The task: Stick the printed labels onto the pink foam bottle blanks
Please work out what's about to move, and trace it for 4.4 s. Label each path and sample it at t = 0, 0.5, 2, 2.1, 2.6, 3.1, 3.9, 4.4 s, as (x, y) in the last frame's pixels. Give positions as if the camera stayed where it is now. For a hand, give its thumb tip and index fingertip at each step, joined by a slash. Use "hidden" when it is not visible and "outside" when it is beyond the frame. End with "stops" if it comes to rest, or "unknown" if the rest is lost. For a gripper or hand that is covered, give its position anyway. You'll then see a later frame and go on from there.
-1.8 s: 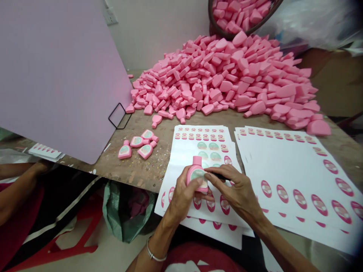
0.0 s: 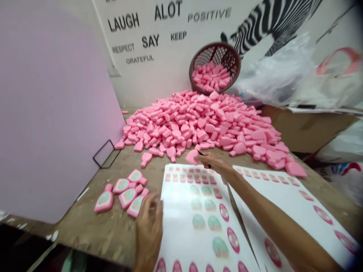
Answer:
pink foam bottle: (193, 157) (203, 239) (207, 242) (207, 242) (207, 241) (208, 245) (207, 246) (207, 252)
black pen-like tool: (204, 156) (240, 235) (245, 240) (239, 241) (253, 245) (238, 249) (230, 245) (234, 222)
green printed label: (221, 247) (221, 247) (221, 247) (223, 247) (226, 240) (212, 249) (207, 249) (207, 258)
left hand: (162, 202)/(159, 194) (209, 233)/(209, 232) (212, 237)/(211, 233) (212, 237)/(211, 233) (196, 229)/(213, 236) (192, 229)/(212, 228) (219, 256)/(215, 236) (217, 261)/(215, 242)
right hand: (194, 157)/(197, 160) (234, 229)/(232, 228) (237, 244)/(239, 239) (233, 245)/(236, 240) (236, 238)/(233, 226) (222, 248)/(217, 233) (220, 243)/(216, 226) (214, 232)/(216, 210)

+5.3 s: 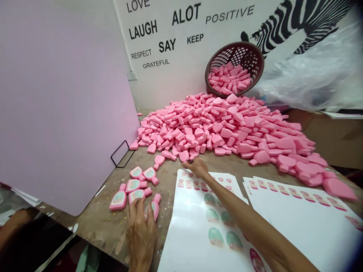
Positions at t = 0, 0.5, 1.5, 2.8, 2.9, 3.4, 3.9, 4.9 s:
pink foam bottle: (185, 156) (202, 242) (207, 245) (209, 243) (209, 243) (209, 243) (216, 249) (156, 205)
black pen-like tool: (190, 162) (213, 227) (233, 240) (247, 257) (245, 258) (243, 258) (235, 232) (240, 161)
green printed label: (158, 217) (141, 201) stops
green printed label: hidden hidden hidden (215, 246) (212, 248) (211, 249) (218, 253) (157, 206)
left hand: (150, 206)/(148, 198) (212, 243)/(211, 240) (215, 239)/(213, 237) (194, 229)/(212, 233) (193, 229)/(213, 231) (194, 229)/(214, 233) outside/(226, 248) (156, 202)/(152, 197)
right hand: (186, 162)/(191, 165) (219, 237)/(210, 224) (230, 235)/(231, 239) (229, 249)/(223, 238) (225, 251)/(220, 242) (224, 252)/(219, 243) (221, 245)/(223, 212) (235, 160)/(237, 158)

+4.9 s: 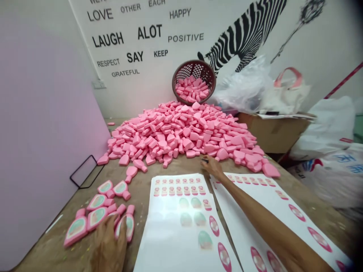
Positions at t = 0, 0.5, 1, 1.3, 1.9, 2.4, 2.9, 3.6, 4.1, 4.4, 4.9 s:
pink foam bottle: (193, 153) (185, 186) (196, 261) (200, 255) (199, 254) (194, 251) (193, 259) (192, 261) (191, 269) (190, 261) (128, 230)
black pen-like tool: (205, 161) (198, 178) (220, 232) (219, 235) (219, 235) (237, 235) (219, 251) (216, 226) (215, 214) (213, 250) (225, 168)
green printed label: (205, 240) (205, 240) hidden hidden hidden (213, 233) (196, 259) (194, 259) (194, 271) (192, 259) (132, 234)
left hand: (123, 221)/(120, 216) (155, 218)/(153, 208) (203, 254)/(201, 253) (207, 246)/(204, 242) (205, 245)/(204, 243) (194, 238)/(199, 239) (176, 236)/(198, 236) (203, 270)/(201, 246) outside/(201, 255) (196, 265)/(200, 251) (129, 224)/(128, 220)
right hand: (201, 161)/(203, 159) (194, 186)/(192, 181) (216, 231)/(215, 229) (217, 235)/(216, 235) (214, 235)/(216, 235) (219, 232)/(224, 236) (203, 252)/(198, 242) (208, 237)/(207, 215) (199, 231)/(202, 204) outside/(199, 229) (218, 169)/(220, 169)

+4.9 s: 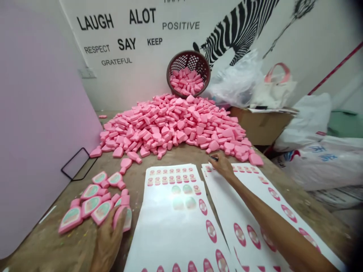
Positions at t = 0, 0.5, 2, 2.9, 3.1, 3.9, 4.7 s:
pink foam bottle: (123, 215) (142, 213) (174, 239) (176, 235) stops
black pen-like tool: (214, 158) hidden (180, 242) (183, 232) (185, 234) (194, 217) (186, 233)
green printed label: (127, 219) (143, 214) (173, 243) (176, 237) (178, 237) (173, 237) (174, 241)
left hand: (124, 210)/(123, 207) (132, 203)/(148, 201) (164, 222)/(178, 223) (167, 218)/(179, 219) (169, 217)/(183, 222) (164, 216)/(177, 225) (161, 221)/(176, 229)
right hand: (208, 159)/(210, 159) (206, 149)/(212, 155) (182, 232)/(185, 229) (181, 226)/(182, 226) (181, 227)/(182, 229) (188, 216)/(195, 195) (182, 241)/(180, 241)

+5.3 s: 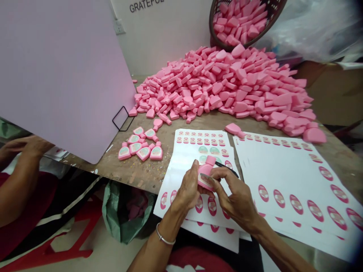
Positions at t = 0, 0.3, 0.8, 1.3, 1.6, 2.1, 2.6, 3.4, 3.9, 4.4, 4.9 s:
pink foam bottle: (206, 175) (204, 174) (202, 175) (201, 176) (201, 176) (201, 177) (200, 177) (199, 176) (196, 174) (195, 173) (195, 176)
green printed label: (205, 178) (204, 178) (203, 178) (202, 178) (203, 177) (204, 177) (202, 178) (201, 177) (200, 176) (196, 177) (198, 180)
left hand: (198, 159)/(207, 176) (196, 160)/(205, 174) (195, 162)/(207, 172) (195, 161)/(211, 177) (194, 162)/(211, 178) (194, 162)/(209, 175) (192, 162)/(209, 174) (191, 162)/(209, 172) (197, 169)/(204, 170) (202, 177)/(205, 169) (201, 180)/(204, 177)
right hand: (213, 180)/(212, 180) (212, 178)/(209, 177) (205, 176)/(211, 180) (204, 176)/(213, 181) (204, 176)/(212, 180) (204, 175)/(212, 177) (200, 176)/(208, 178) (199, 175)/(207, 178) (198, 174)/(205, 177) (198, 176)/(199, 179) (213, 165)/(212, 147)

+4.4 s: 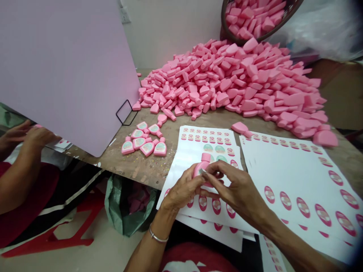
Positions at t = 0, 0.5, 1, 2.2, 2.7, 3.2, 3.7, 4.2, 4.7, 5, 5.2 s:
pink foam bottle: (203, 171) (204, 174) (207, 177) (204, 167) (166, 153) (168, 149) stops
pink foam bottle: (242, 129) (242, 129) (242, 129) (242, 129) (242, 129) (237, 130) (205, 173) (209, 165) (213, 163) stops
black pen-like tool: (231, 164) (231, 164) (231, 164) (231, 164) (232, 159) (258, 129) (251, 157) (239, 157) (235, 159) stops
green printed label: (204, 175) (206, 178) (208, 180) (202, 170) (167, 155) (167, 153) stops
left hand: (210, 176)/(213, 167) (209, 178)/(212, 176) (214, 185)/(215, 173) unknown
right hand: (206, 174)/(207, 177) (222, 163)/(222, 144) (218, 162)/(209, 158) (208, 163)/(201, 162) (232, 160)/(231, 161) (244, 136)/(244, 131) (247, 159)/(237, 158) (236, 160)/(230, 158) (230, 159)/(230, 162) stops

